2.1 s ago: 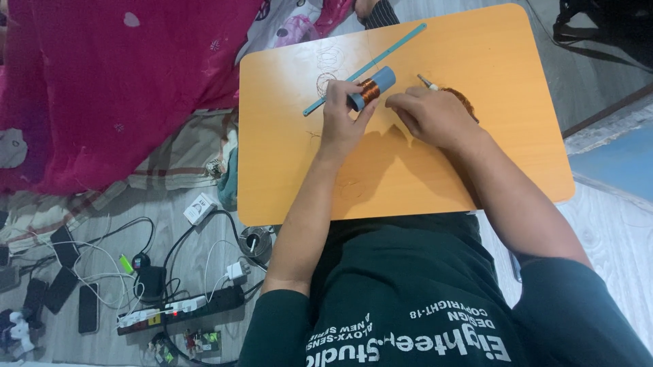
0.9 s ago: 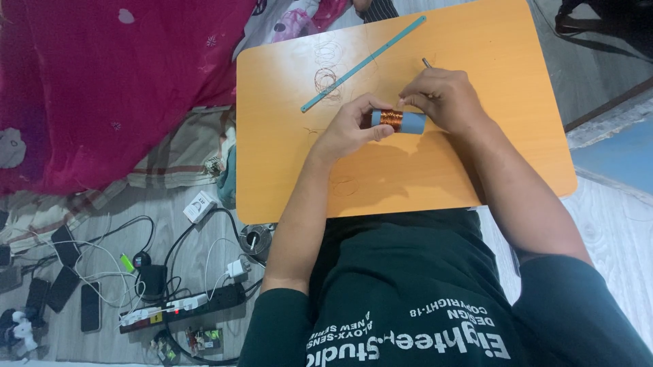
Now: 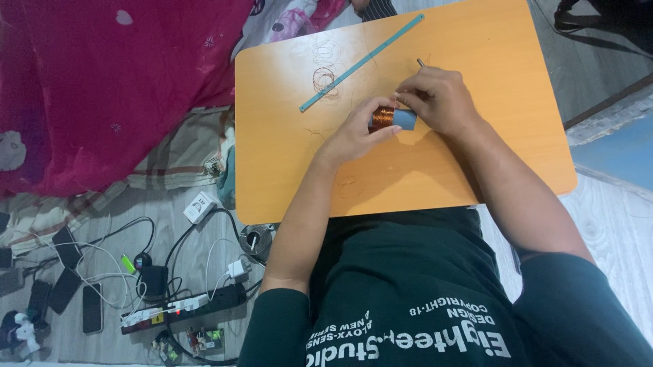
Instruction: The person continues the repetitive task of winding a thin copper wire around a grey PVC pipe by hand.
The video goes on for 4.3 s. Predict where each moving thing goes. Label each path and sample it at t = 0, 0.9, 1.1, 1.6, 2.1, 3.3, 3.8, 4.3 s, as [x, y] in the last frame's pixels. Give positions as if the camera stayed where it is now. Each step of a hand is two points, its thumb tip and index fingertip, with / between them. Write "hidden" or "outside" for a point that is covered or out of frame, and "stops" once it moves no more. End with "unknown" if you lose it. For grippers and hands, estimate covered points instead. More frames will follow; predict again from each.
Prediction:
grey PVC pipe with copper winding: [391, 118] [385, 100] [369, 85] [354, 81] [371, 93] [391, 116] [389, 116] [365, 87]
left hand: [399, 128]/[396, 108] [381, 110]/[382, 90] [367, 96]/[367, 81] [365, 88]/[347, 77] [377, 101]/[371, 78] [393, 128]/[389, 108] [398, 130]/[387, 108] [375, 97]/[362, 84]
right hand: [398, 93]/[399, 96] [400, 102]/[397, 103] [392, 103]/[390, 101] [391, 107]/[389, 106] [393, 94]/[382, 96] [395, 90]/[392, 98] [397, 92]/[395, 95] [398, 110]/[376, 99]

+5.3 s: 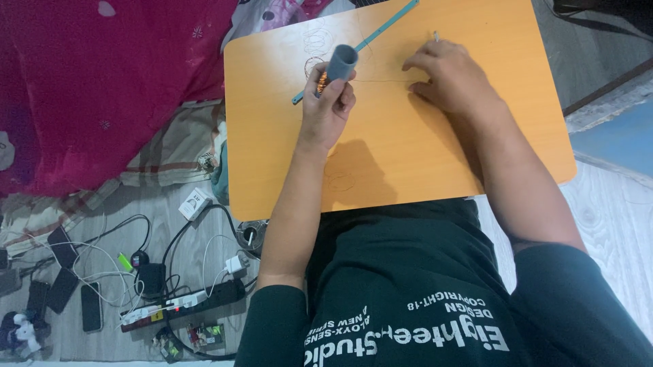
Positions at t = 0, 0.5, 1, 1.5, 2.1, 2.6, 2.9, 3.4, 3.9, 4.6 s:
grey PVC pipe with copper winding: [336, 69] [321, 78] [325, 109] [341, 149] [342, 154] [341, 153] [344, 153] [342, 154] [319, 149] [326, 145]
copper wire spool on a metal shaft: [442, 71] [477, 63] [466, 50] [462, 41] [479, 20] [478, 15] [473, 19] [472, 20] [484, 17] [478, 16]
left hand: [344, 82]/[334, 72] [317, 88]/[324, 74] [314, 126]/[335, 102] [330, 164]/[357, 146] [327, 168]/[356, 150] [328, 165]/[355, 149] [331, 167]/[357, 150] [328, 167]/[357, 151] [305, 160]/[335, 147] [312, 156]/[341, 141]
right hand: [417, 88]/[406, 66] [461, 53]/[475, 30] [482, 37]/[466, 34] [455, 51]/[460, 22] [470, 26]/[492, 13] [474, 14]/outside [479, 16]/[493, 10] [473, 27]/[477, 10] [512, 5]/outside [501, 13]/[486, 4]

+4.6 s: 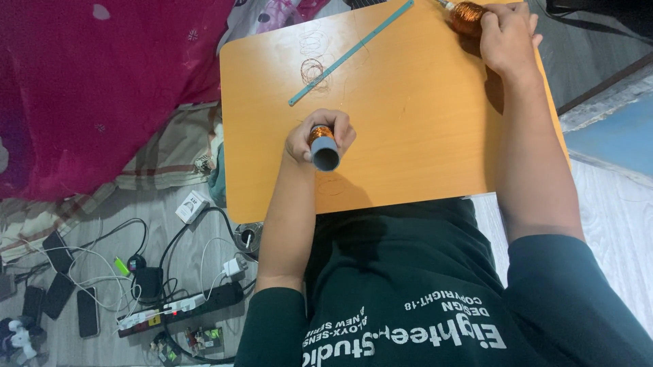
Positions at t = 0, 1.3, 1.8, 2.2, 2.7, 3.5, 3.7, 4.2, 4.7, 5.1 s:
grey PVC pipe with copper winding: [323, 147] [344, 75] [357, 86] [376, 105] [380, 109] [363, 92] [352, 77] [353, 78] [373, 101] [380, 109]
left hand: [310, 158]/[338, 143] [351, 84]/[339, 70] [372, 94]/[358, 77] [386, 114]/[379, 97] [384, 118]/[382, 100] [366, 96]/[369, 73] [352, 81]/[353, 66] [362, 83]/[351, 66] [384, 106]/[381, 89] [388, 119]/[379, 106]
right hand: [494, 15]/[480, 6] [373, 94]/[374, 101] [388, 93]/[378, 92] [399, 82]/[387, 86] [397, 79]/[389, 86] [389, 85]/[390, 97] [380, 100]/[374, 100] [377, 98]/[378, 90] [381, 95]/[385, 95] [386, 94]/[384, 93]

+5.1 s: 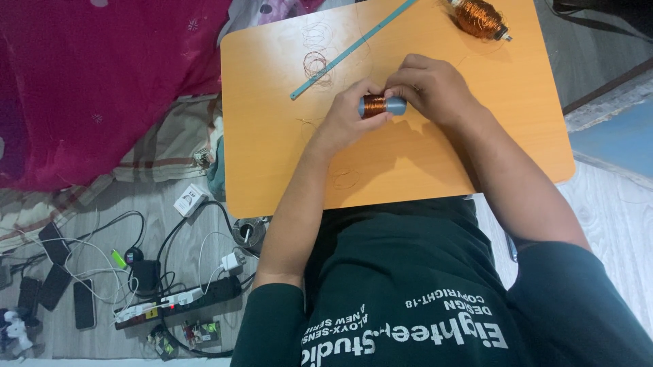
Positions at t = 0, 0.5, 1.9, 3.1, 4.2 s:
grey PVC pipe with copper winding: [383, 105] [383, 104] [373, 99] [382, 109] [356, 74]
left hand: [390, 115]/[382, 101] [390, 115]/[383, 90] [378, 104]/[375, 91] [386, 118]/[381, 101] [363, 78]/[350, 67]
right hand: [388, 89]/[387, 88] [392, 79]/[391, 80] [387, 88]/[380, 88] [391, 80]/[391, 84] [379, 100]/[372, 102]

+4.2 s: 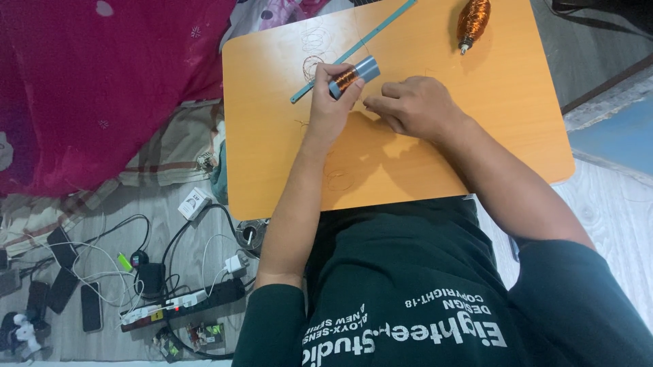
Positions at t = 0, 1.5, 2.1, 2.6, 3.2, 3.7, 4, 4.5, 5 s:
grey PVC pipe with copper winding: [354, 77] [382, 105] [356, 79] [369, 87] [380, 104] [357, 75] [331, 65] [377, 99] [372, 89]
left hand: [361, 81]/[348, 70] [387, 111]/[383, 98] [362, 80]/[352, 70] [374, 95]/[367, 78] [383, 112]/[380, 96] [362, 83]/[353, 67] [341, 73]/[324, 59] [379, 111]/[378, 88] [378, 106]/[369, 80]
right hand: [378, 103]/[371, 104] [391, 77]/[389, 80] [375, 103]/[360, 97] [396, 81]/[377, 87] [395, 77]/[392, 80] [380, 102]/[373, 97] [376, 107]/[363, 103] [410, 83]/[392, 84] [407, 86]/[383, 82]

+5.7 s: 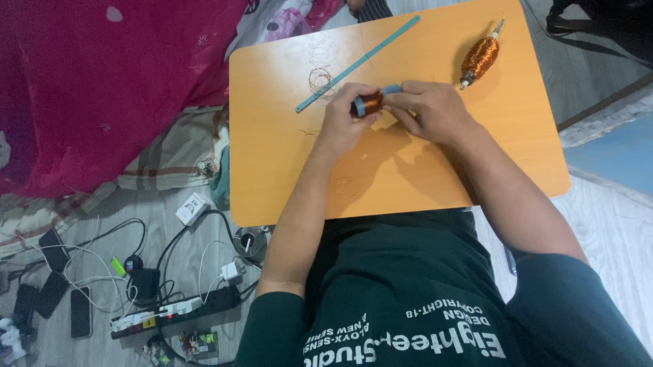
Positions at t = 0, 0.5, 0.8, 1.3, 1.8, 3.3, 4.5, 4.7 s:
grey PVC pipe with copper winding: [375, 101] [387, 119] [376, 99] [363, 87] [383, 111] [379, 106] [371, 96] [375, 104]
left hand: [382, 113]/[374, 88] [392, 136]/[389, 103] [382, 120]/[368, 88] [376, 101]/[353, 79] [391, 125]/[379, 96] [385, 119]/[379, 94] [382, 107]/[368, 87] [385, 118]/[374, 94]
right hand: [389, 107]/[382, 105] [392, 93]/[397, 89] [394, 90]/[393, 99] [382, 109]/[375, 108] [396, 93]/[391, 92] [394, 99]/[388, 96] [388, 114]/[377, 112] [394, 105]/[381, 100]

